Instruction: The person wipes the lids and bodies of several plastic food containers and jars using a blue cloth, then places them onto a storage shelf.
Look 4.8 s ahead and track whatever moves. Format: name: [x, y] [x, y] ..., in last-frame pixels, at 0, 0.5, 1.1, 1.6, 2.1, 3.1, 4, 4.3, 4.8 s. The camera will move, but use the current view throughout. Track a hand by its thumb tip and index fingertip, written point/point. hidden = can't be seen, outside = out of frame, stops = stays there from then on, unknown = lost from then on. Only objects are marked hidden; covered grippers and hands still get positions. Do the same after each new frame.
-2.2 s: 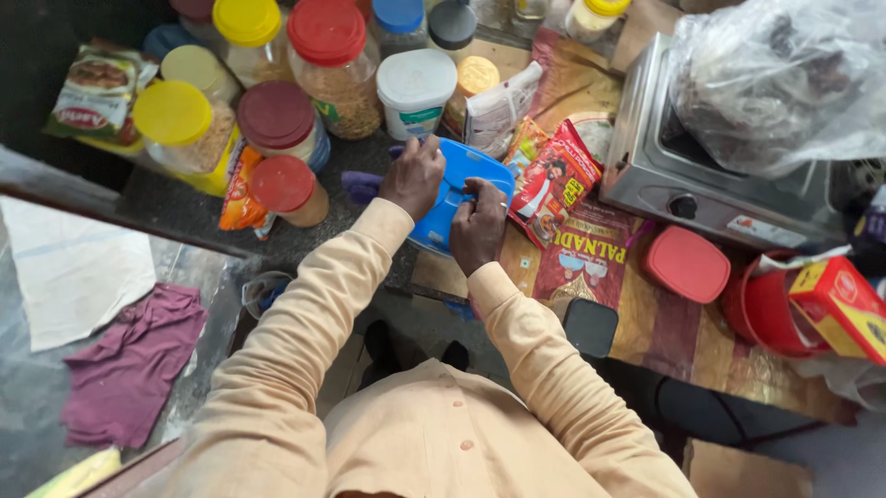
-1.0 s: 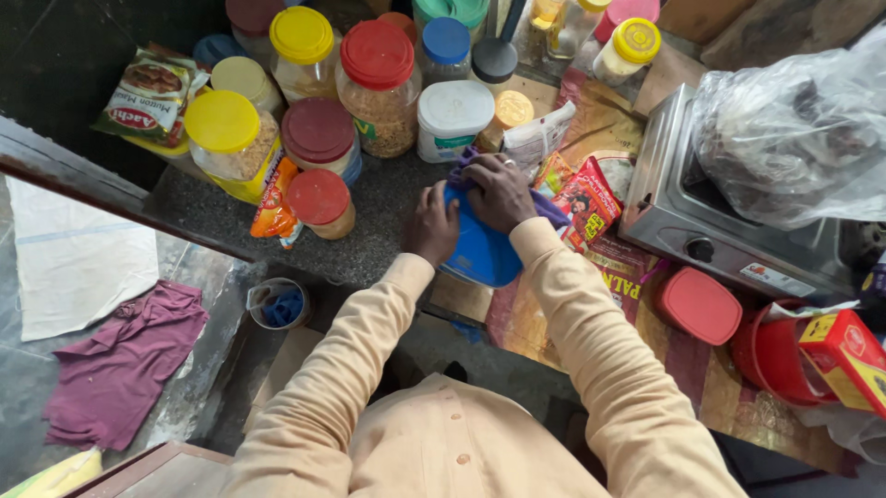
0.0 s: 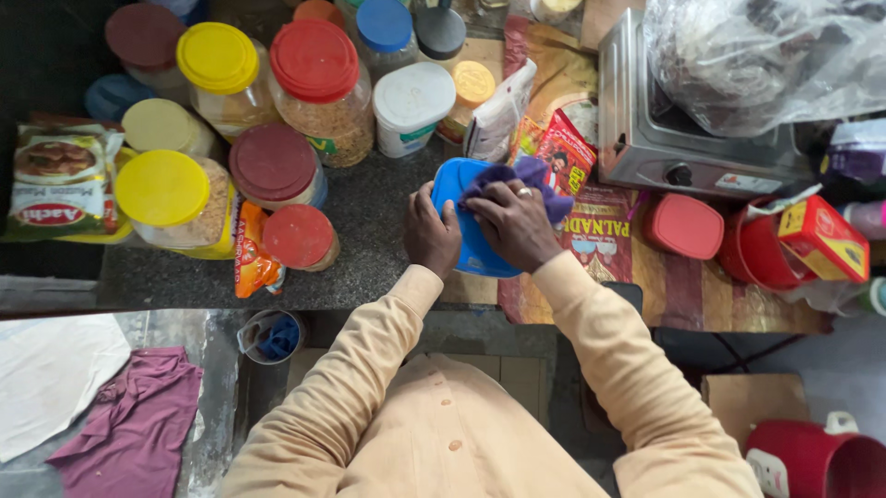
blue square plastic lid: [480, 217] [476, 213] [475, 206] [475, 208] [475, 209] [468, 203] [469, 194] stops
clear square plastic container: [478, 224] [473, 221] [473, 214] [474, 216] [474, 217] [467, 211] [467, 202] stops
purple wiping cloth: [523, 188] [536, 210] [539, 223] [539, 221] [535, 210] hidden [513, 276] [498, 300] [492, 292]
left hand: [449, 202]/[431, 183] [445, 199]/[426, 178] [443, 192]/[425, 171] [443, 193]/[427, 173] [442, 192]/[427, 172] [449, 187]/[419, 168] [443, 177]/[411, 153] [446, 178]/[424, 158] [442, 175]/[418, 158]
right hand: [476, 220]/[469, 205] [474, 207]/[479, 202] [483, 210]/[479, 204] [478, 212]/[475, 213] [468, 212]/[466, 209] [490, 208]/[487, 203] [524, 247]/[530, 236] [501, 241]/[506, 240] [496, 230]/[504, 236]

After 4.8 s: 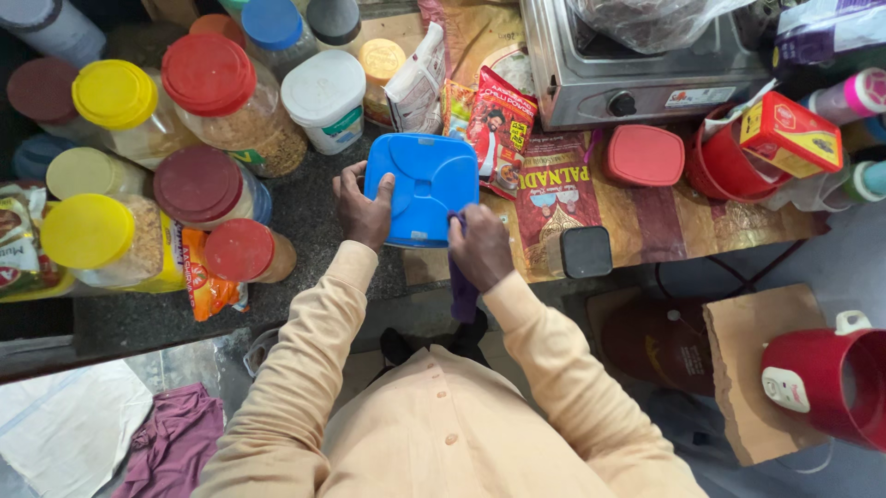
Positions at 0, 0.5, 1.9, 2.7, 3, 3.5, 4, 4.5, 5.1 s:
blue square plastic lid: [422, 190] [438, 189] [441, 191] [424, 199] stops
clear square plastic container: [422, 198] [437, 199] [440, 201] [424, 207] stops
purple wiping cloth: [462, 281] [484, 227] [457, 243] [495, 279] [469, 273] [480, 232] [480, 270] [475, 248] [486, 200]
left hand: [391, 177]/[365, 165] [396, 182]/[385, 166] [402, 185]/[385, 170] [405, 187]/[381, 154] [425, 189]/[398, 152] [430, 194]/[407, 157] [426, 193]/[403, 158] [427, 190]/[404, 155] [425, 195]/[392, 148]
right hand: [454, 219]/[463, 223] [472, 261]/[465, 246] [397, 246]/[394, 241] [492, 231]/[494, 222] [476, 231]/[477, 234] [482, 175]/[487, 177] [477, 231]/[485, 230] [473, 213]/[477, 204] [443, 147]/[443, 139]

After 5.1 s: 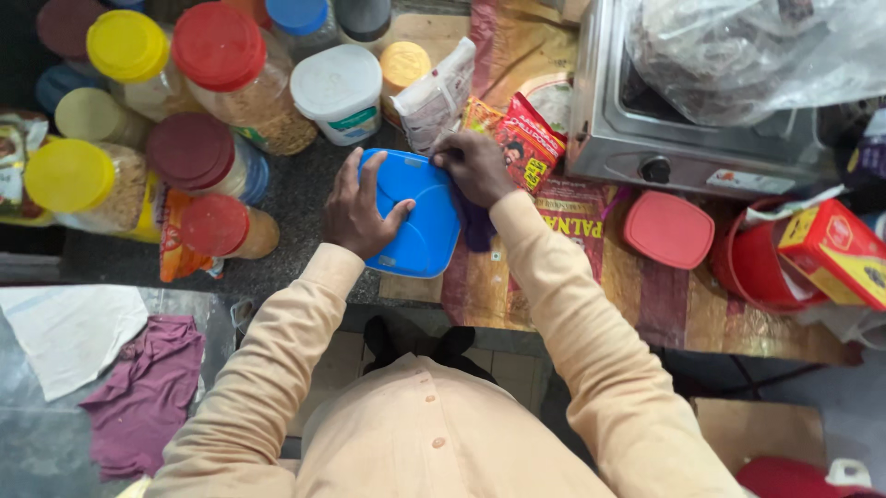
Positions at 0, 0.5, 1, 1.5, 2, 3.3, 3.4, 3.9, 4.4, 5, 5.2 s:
blue square plastic lid: [406, 213] [398, 230] [423, 215] [401, 221] [383, 235] [386, 241] [383, 239] [375, 204] [519, 229] [504, 250] [504, 250]
clear square plastic container: [406, 220] [397, 237] [415, 227] [398, 232] [398, 234] [396, 239] [395, 238] [403, 234] [389, 244] stops
purple wiping cloth: [475, 219] [398, 165] [413, 196] [484, 279] [449, 218] [439, 226] [439, 224] [452, 173] [518, 282] [583, 250] [574, 251]
left hand: [409, 204]/[379, 151] [362, 196]/[328, 146] [335, 179]/[333, 148] [335, 172]/[350, 166] [348, 246]/[364, 235] [371, 261]/[375, 263] [374, 261]/[377, 262] [379, 267]/[379, 263] [362, 251]/[354, 242] [362, 261]/[380, 257] [352, 277]/[356, 273]
right hand: [437, 156]/[439, 148] [396, 197]/[393, 163] [369, 227]/[353, 187] [495, 272]/[493, 254] [420, 245]/[408, 212] [368, 274]/[386, 223] [364, 274]/[386, 224] [428, 214]/[447, 171] [609, 234]/[587, 210] [590, 224]/[601, 231] [613, 218]/[596, 237]

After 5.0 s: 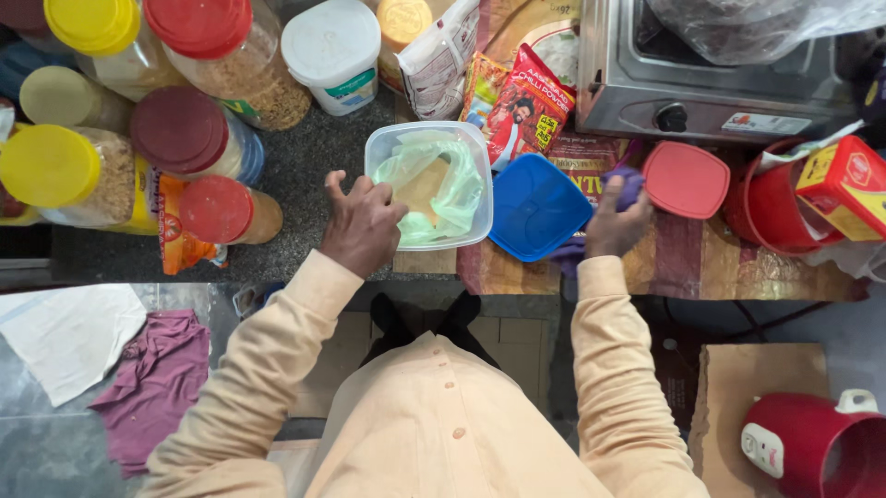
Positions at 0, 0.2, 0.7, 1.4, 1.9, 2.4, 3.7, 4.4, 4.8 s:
purple wiping cloth: [609, 208] [602, 207] [527, 266] [502, 248] [494, 251] [484, 265] [488, 269] [496, 267] [519, 236]
light green plastic bag: [431, 187] [424, 195] [419, 207] [421, 216] [419, 212] [417, 204] [432, 218] [427, 202] [429, 200]
round tan papad: [424, 190] [424, 190] [424, 190] [424, 190] [424, 190] [418, 194] [398, 179] [527, 497] [497, 344]
left hand: [385, 224]/[403, 219] [378, 238]/[382, 234] [388, 239]/[361, 238] [369, 219]/[359, 182] [379, 269]/[347, 172] [423, 216]/[430, 213] [356, 176]/[363, 181] outside [412, 317]/[403, 305]
right hand: [617, 178]/[627, 186] [644, 170]/[624, 192] [446, 263]/[426, 204] [509, 209]/[506, 198] [496, 210]/[512, 212] [485, 237]/[494, 191] [488, 236]/[496, 199] [496, 236]/[504, 197] [497, 233]/[503, 195]

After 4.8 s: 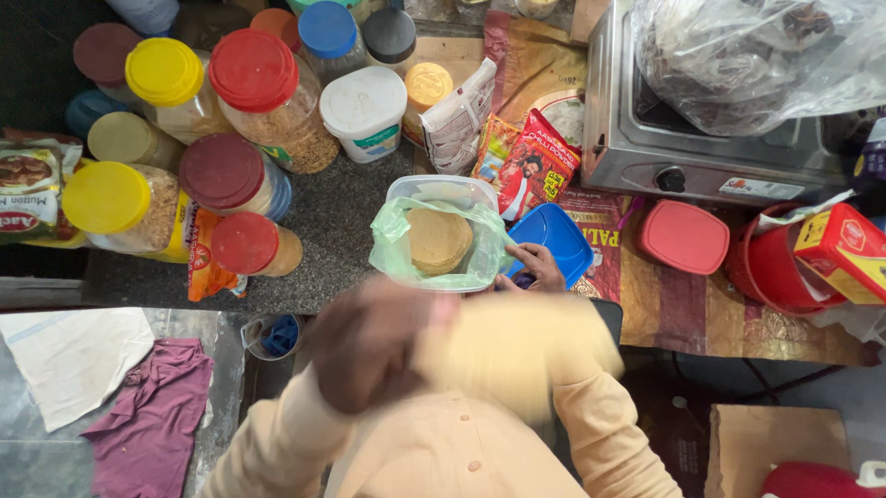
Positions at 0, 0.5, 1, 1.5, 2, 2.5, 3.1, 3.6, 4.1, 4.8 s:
blue square plastic lid: [547, 246] [547, 246] [547, 246] [547, 246] [547, 246] [547, 246] [547, 246] [547, 246] [547, 246] [534, 261]
clear square plastic container: [442, 232] [442, 232] [442, 232] [442, 232] [442, 232] [442, 232] [434, 229] [436, 235] [420, 234] [420, 234]
purple wiping cloth: [521, 281] [493, 297] [493, 300] [494, 297] [461, 338] [467, 339] [473, 186] [489, 241] [517, 188] [353, 254]
round tan papad: [512, 349] [443, 242] [439, 241] [433, 248] hidden hidden hidden hidden hidden hidden
left hand: [437, 329]/[431, 317] [429, 247]/[427, 240] [433, 269]/[427, 246] [401, 284]/[390, 259] [455, 282]/[463, 255] [433, 273]/[442, 263] [388, 208]/[384, 181] [391, 209]/[389, 190] [434, 233]/[415, 193] [290, 190]/[299, 208]
right hand: [501, 277]/[507, 243] [499, 268]/[512, 236] [499, 267]/[511, 237] [498, 265]/[512, 231] [449, 307]/[451, 269] [456, 314]/[444, 277] [494, 202]/[476, 191] [519, 233]/[489, 223] [528, 204]/[537, 176] [497, 299]/[505, 285]

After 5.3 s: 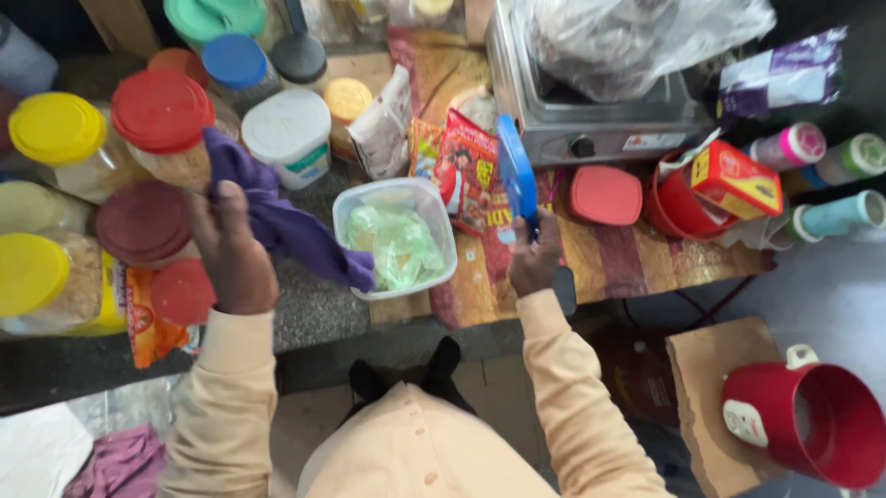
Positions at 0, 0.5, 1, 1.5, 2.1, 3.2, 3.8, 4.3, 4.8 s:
blue square plastic lid: [516, 177] [438, 219] [485, 208] [425, 228] [424, 216] [423, 214] [423, 218] [419, 210] [417, 217]
clear square plastic container: [395, 237] [395, 237] [395, 237] [421, 238] [423, 224] [420, 224] [420, 226] [417, 218] [413, 224]
purple wiping cloth: [284, 219] [439, 241] [250, 234] [320, 269] [325, 250] [371, 267] [369, 266] [376, 269] [360, 261]
left hand: [224, 187]/[232, 186] [534, 248]/[554, 209] [218, 200]/[196, 162] [385, 218]/[362, 213] [382, 203]/[365, 189] [384, 226]/[376, 242] [367, 223]/[372, 221] [365, 226]/[371, 227] [380, 209]/[363, 221]
right hand: [516, 220]/[526, 210] [529, 256]/[524, 238] [548, 209]/[538, 190] [464, 208]/[471, 198] [460, 205]/[481, 181] [461, 198]/[477, 175] [378, 276]/[396, 222] [380, 263]/[398, 214] [375, 255]/[391, 216]

